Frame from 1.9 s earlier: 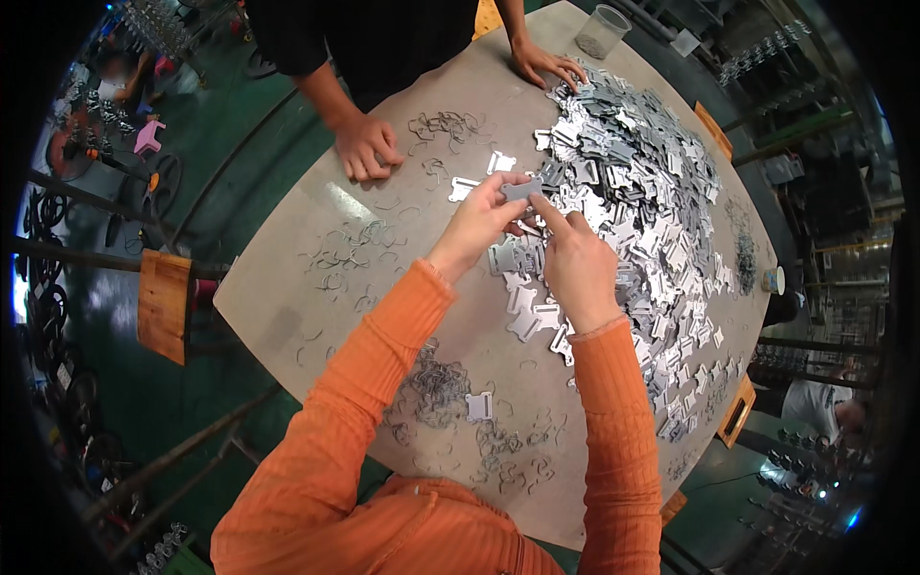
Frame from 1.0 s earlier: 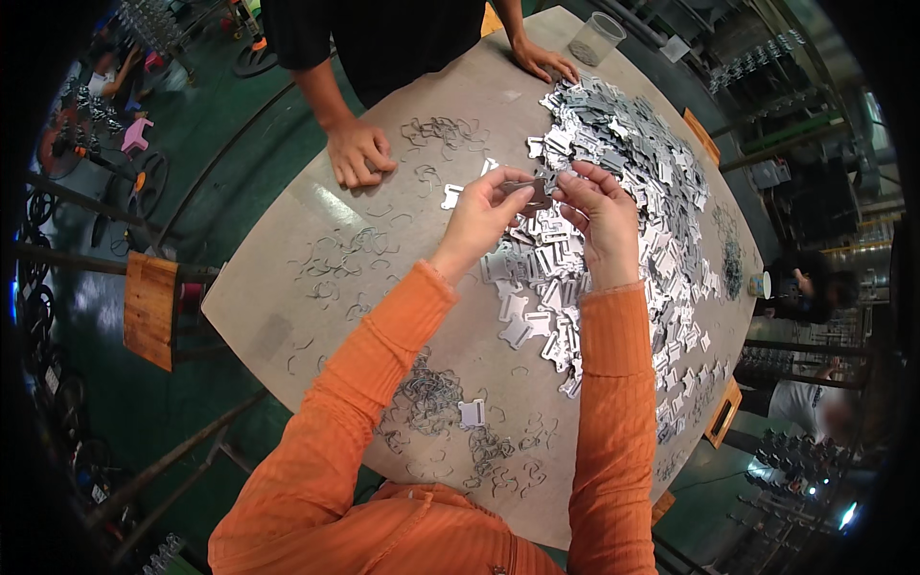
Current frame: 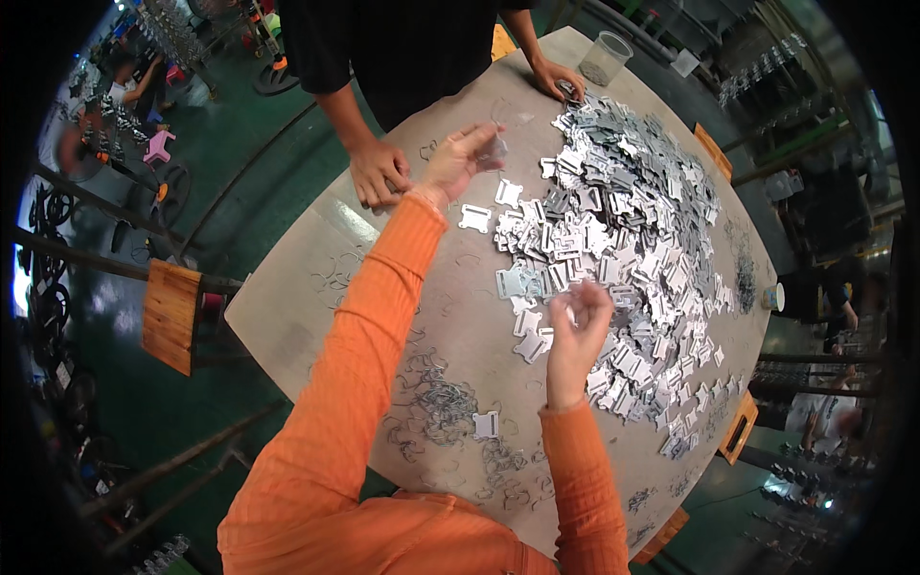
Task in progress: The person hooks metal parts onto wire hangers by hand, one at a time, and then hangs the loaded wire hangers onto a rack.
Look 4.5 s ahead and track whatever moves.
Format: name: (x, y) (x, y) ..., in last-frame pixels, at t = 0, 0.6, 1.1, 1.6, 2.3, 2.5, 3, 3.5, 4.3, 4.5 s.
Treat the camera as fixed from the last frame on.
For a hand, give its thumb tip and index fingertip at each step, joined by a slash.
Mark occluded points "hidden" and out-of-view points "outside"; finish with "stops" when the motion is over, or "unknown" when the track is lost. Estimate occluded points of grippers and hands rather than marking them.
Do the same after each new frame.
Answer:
slotted metal plate: (492, 147) (487, 114) (485, 106) (496, 112) (478, 87) hidden hidden hidden hidden hidden
small wire hook: (530, 135) (494, 75) (492, 69) (499, 81) hidden hidden hidden hidden hidden hidden
left hand: (484, 126)/(499, 130) (482, 89)/(497, 98) (478, 85)/(493, 95) (490, 91)/(506, 103) (459, 85)/(495, 81) (465, 137)/(483, 140) (428, 207)/(443, 187) (508, 140)/(535, 103) (435, 225)/(453, 201) (442, 328)/(452, 313)
right hand: (558, 299)/(591, 282) (523, 407)/(533, 395) (519, 407)/(529, 395) (517, 414)/(524, 405) (514, 414)/(520, 406) (521, 415)/(525, 407) (519, 428)/(522, 421) (515, 420)/(516, 414) (516, 416)/(515, 413) (504, 419)/(504, 414)

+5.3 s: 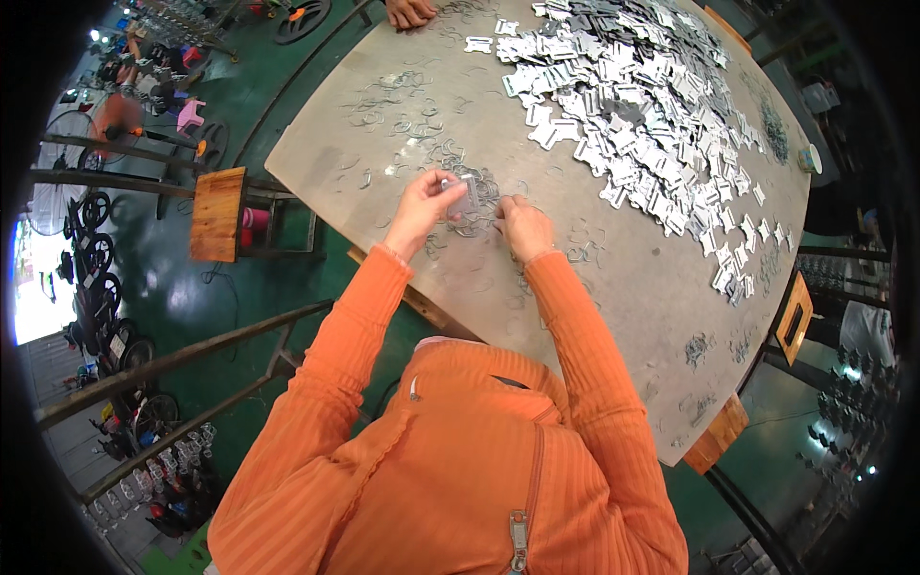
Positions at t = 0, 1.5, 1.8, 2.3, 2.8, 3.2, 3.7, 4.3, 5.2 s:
slotted metal plate: (460, 191) (599, 222) (579, 203) (573, 207) (548, 207) (540, 207) (453, 125) (519, 170) hidden
slotted metal plate: (546, 135) (551, 147) (555, 155) (582, 182) (543, 171) (548, 175) (451, 112) (520, 162) (579, 183)
small wire hook: hidden (608, 228) (589, 207) (581, 205) (556, 200) (553, 200) (457, 125) hidden hidden
small wire hook: hidden hidden hidden hidden hidden hidden hidden (559, 185) (597, 184)
left hand: (462, 187)/(458, 181) (554, 150)/(538, 135) (554, 153)/(543, 138) (581, 185)/(577, 169) (543, 176)/(538, 160) (544, 174)/(538, 163) (447, 108)/(444, 107) (511, 162)/(516, 156) (571, 186)/(587, 172)
right hand: (499, 219)/(503, 214) (610, 235)/(615, 228) (587, 219)/(590, 213) (580, 220)/(584, 215) (557, 216)/(564, 212) (556, 210)/(563, 208) (515, 196)/(517, 194) (567, 188)/(566, 185) (607, 188)/(599, 191)

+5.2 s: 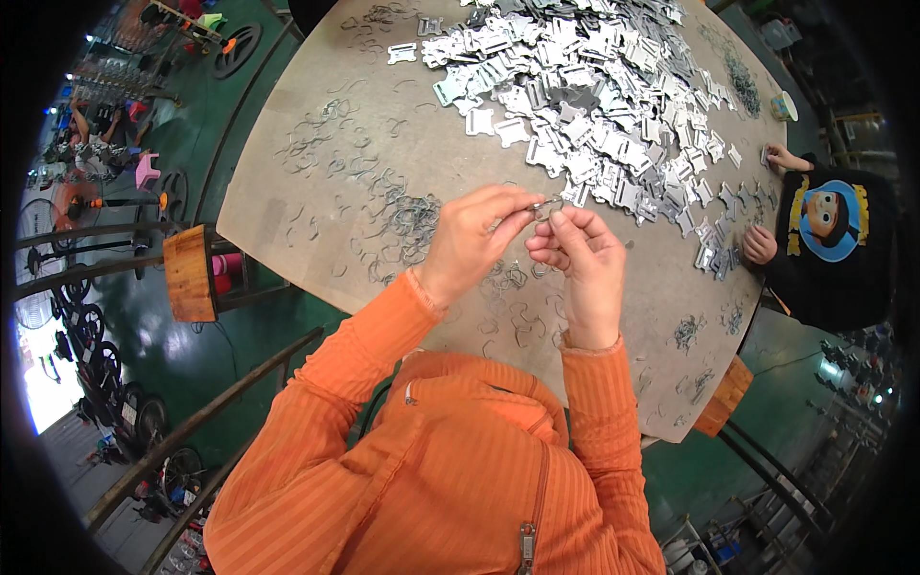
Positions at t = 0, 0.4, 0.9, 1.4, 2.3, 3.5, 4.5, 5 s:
slotted metal plate: hidden hidden hidden (550, 239) hidden (435, 159) (549, 207) (603, 235)
slotted metal plate: (529, 210) (536, 202) (540, 205) (563, 219) (553, 240) (445, 142) (561, 202) (615, 236)
slotted metal plate: (512, 131) (512, 131) (512, 131) (512, 131) (521, 152) (449, 95) (578, 223) (638, 231)
small wire hook: (549, 208) (557, 199) (561, 203) (595, 207) (581, 230) (453, 125) hidden hidden
small wire hook: hidden hidden hidden hidden hidden hidden (614, 229) (677, 232)
left hand: (521, 214)/(537, 196) (530, 204)/(548, 188) (534, 208)/(553, 195) (508, 146)/(511, 132) (532, 150)/(526, 134) (436, 105)/(430, 80) (573, 231)/(578, 214) (569, 140)/(568, 130)
right hand: (561, 213)/(553, 214) (567, 207)/(559, 206) (574, 207)/(566, 208) (595, 220)/(595, 213) (582, 241)/(581, 235) (477, 234)/(477, 227) (630, 230)/(618, 233) (670, 248)/(672, 242)

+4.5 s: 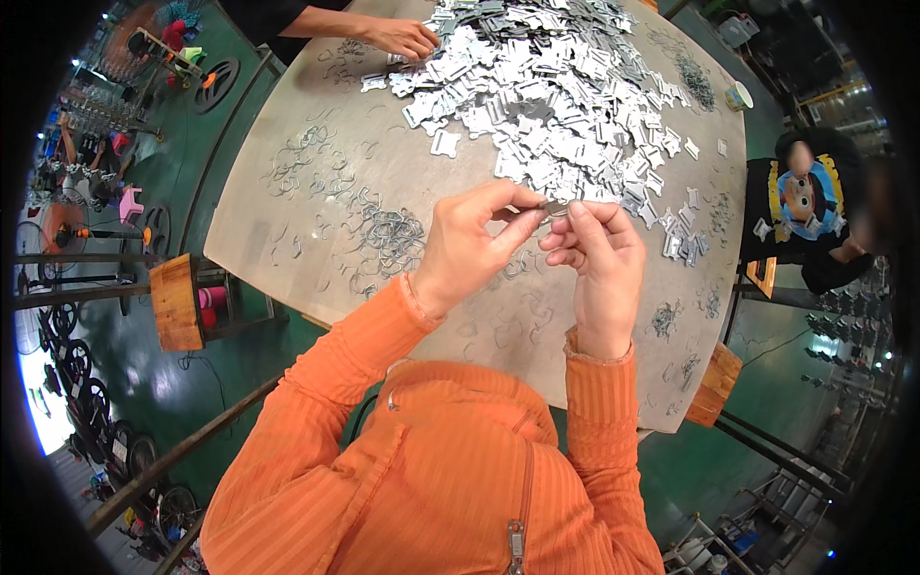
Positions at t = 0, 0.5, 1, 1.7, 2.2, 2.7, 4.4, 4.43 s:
slotted metal plate: (504, 193) (555, 213) (562, 211) (549, 236) hidden hidden hidden hidden
slotted metal plate: (515, 188) (566, 213) (573, 208) (560, 225) (516, 158) (512, 194) (549, 195) (551, 191)
slotted metal plate: (535, 210) (595, 199) (602, 191) (580, 211) (536, 141) (539, 161) (581, 180) (582, 177)
slotted metal plate: hidden hidden (567, 134) (611, 156) (551, 90) (566, 119) (613, 167) (612, 166)
small wire hook: (565, 207) (623, 202) (621, 198) (605, 189) (547, 128) (557, 149) hidden hidden
small wire hook: hidden hidden hidden hidden (511, 267) (596, 154) (653, 151) (652, 149)
left hand: (529, 215)/(532, 199) (528, 148)/(526, 139) (567, 142)/(558, 127) (606, 171)/(600, 159) (544, 105)/(536, 90) (550, 126)/(545, 114) (667, 115)/(656, 101) (666, 114)/(656, 100)
right hand: (579, 205)/(570, 211) (619, 217)/(620, 211) (620, 211)/(622, 206) (598, 200)/(607, 204) (513, 257)/(516, 251) (600, 153)/(611, 149) (652, 172)/(682, 184) (650, 170)/(680, 182)

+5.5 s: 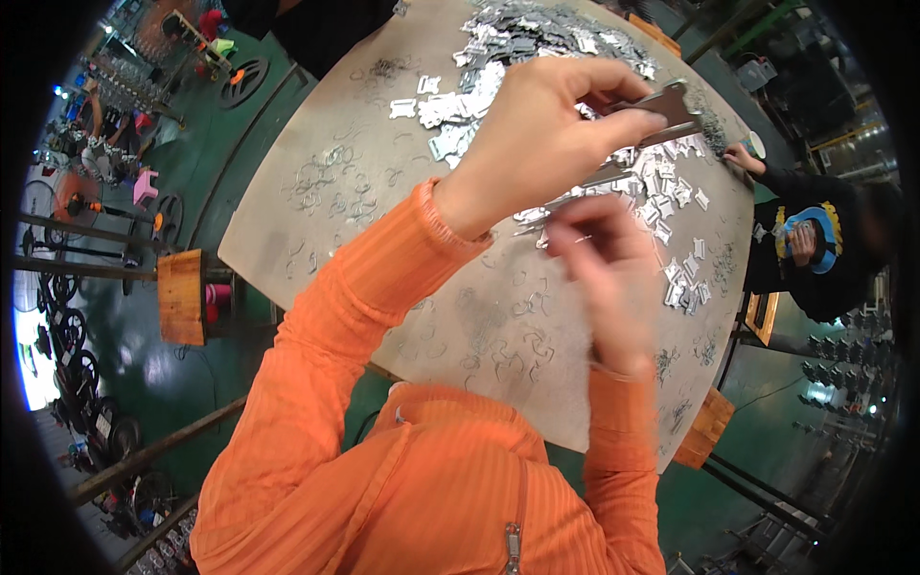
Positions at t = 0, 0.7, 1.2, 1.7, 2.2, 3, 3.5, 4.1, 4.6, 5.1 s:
slotted metal plate: hidden hidden (568, 253) (595, 290) (569, 314) (595, 327) (569, 256) (559, 292) (550, 323) (573, 312)
slotted metal plate: hidden hidden (580, 238) (605, 276) (583, 302) (609, 313) (581, 242) (593, 285) (562, 310) (589, 294)
slotted metal plate: (535, 226) (570, 222) (601, 220) (623, 262) (605, 285) (628, 295) (600, 226) (608, 270) (581, 299) (608, 281)
slotted metal plate: (597, 180) (621, 191) (643, 202) (659, 241) (641, 257) (658, 268) (628, 197) (638, 246) (618, 269) (647, 256)
slotted metal plate: (661, 115) (657, 117) (737, 165) (734, 204) (706, 215) (712, 214) (673, 144) (692, 183) (696, 211) (709, 221)
slotted metal plate: hidden hidden hidden (523, 190) (671, 84) hidden hidden (771, 56) (807, 129) (835, 153)
small wire hook: (632, 155) (662, 175) (687, 194) (695, 234) (664, 239) (684, 246) (649, 176) hidden hidden hidden
small wire hook: (581, 240) (705, 123) (784, 162) (779, 199) (766, 193) (763, 181) (753, 164) (739, 141) (758, 182) (771, 204)
small wire hook: hidden hidden hidden hidden hidden hidden hidden (804, 66) (856, 115) hidden
left hand: (649, 127)/(644, 111) (646, 137)/(652, 115) (537, 204)/(535, 189) (516, 200)/(521, 193) (670, 92)/(664, 61) (819, 151)/(822, 116) (773, 52)/(766, 27) (769, 86)/(748, 49) (600, 58)/(614, 60) (523, 201)/(516, 190)
right hand: (550, 234)/(559, 227) (741, 123)/(745, 124) (813, 192)/(824, 182) (804, 225)/(816, 217) (772, 213)/(793, 219) (757, 210)/(783, 207) (544, 275)/(552, 275) unknown

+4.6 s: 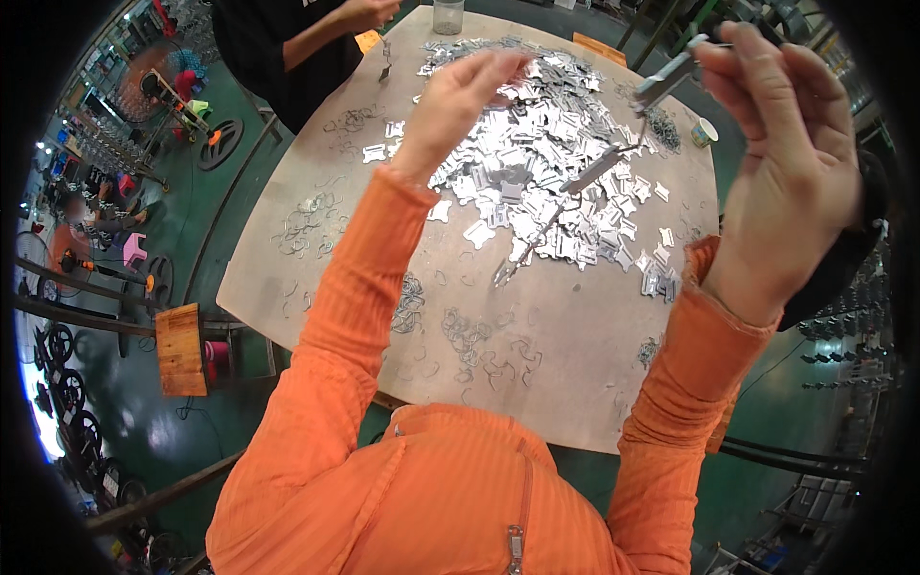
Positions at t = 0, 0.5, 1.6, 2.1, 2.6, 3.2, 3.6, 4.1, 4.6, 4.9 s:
slotted metal plate: (499, 282) (522, 278) hidden hidden hidden (419, 482) (433, 504) (412, 486) (428, 496) (421, 495)
slotted metal plate: (506, 270) (532, 262) hidden hidden hidden (407, 494) (421, 509) (405, 492) (419, 502) (413, 506)
slotted metal plate: (519, 259) (545, 248) hidden hidden hidden (394, 508) (408, 516) (395, 503) (408, 511) (404, 519)
slotted metal plate: (543, 230) (573, 222) (553, 421) hidden hidden (379, 525) (391, 528) (382, 519) (393, 524) (393, 534)
slotted metal plate: (594, 171) (619, 182) (587, 383) hidden hidden (358, 550) (370, 549) (365, 544) (373, 547) (377, 553)
slotted metal plate: (667, 78) (713, 89) (642, 319) hidden hidden outside outside outside outside outside
slotted metal plate: hidden hidden (744, 195) hidden hidden outside outside outside outside outside
small wire hook: hidden hidden hidden hidden hidden (412, 487) (427, 506) (409, 489) (424, 499) (418, 501)
small wire hook: (638, 134) (669, 152) hidden hidden hidden (348, 570) (360, 566) (358, 564) (364, 564) (370, 570)
small wire hook: (707, 45) (760, 67) (701, 262) hidden hidden outside outside outside outside outside
left hand: (517, 82)/(533, 80) (490, 224)/(483, 215) unknown
right hand: (760, 57)/(763, 45) (797, 92)/(791, 65) unknown

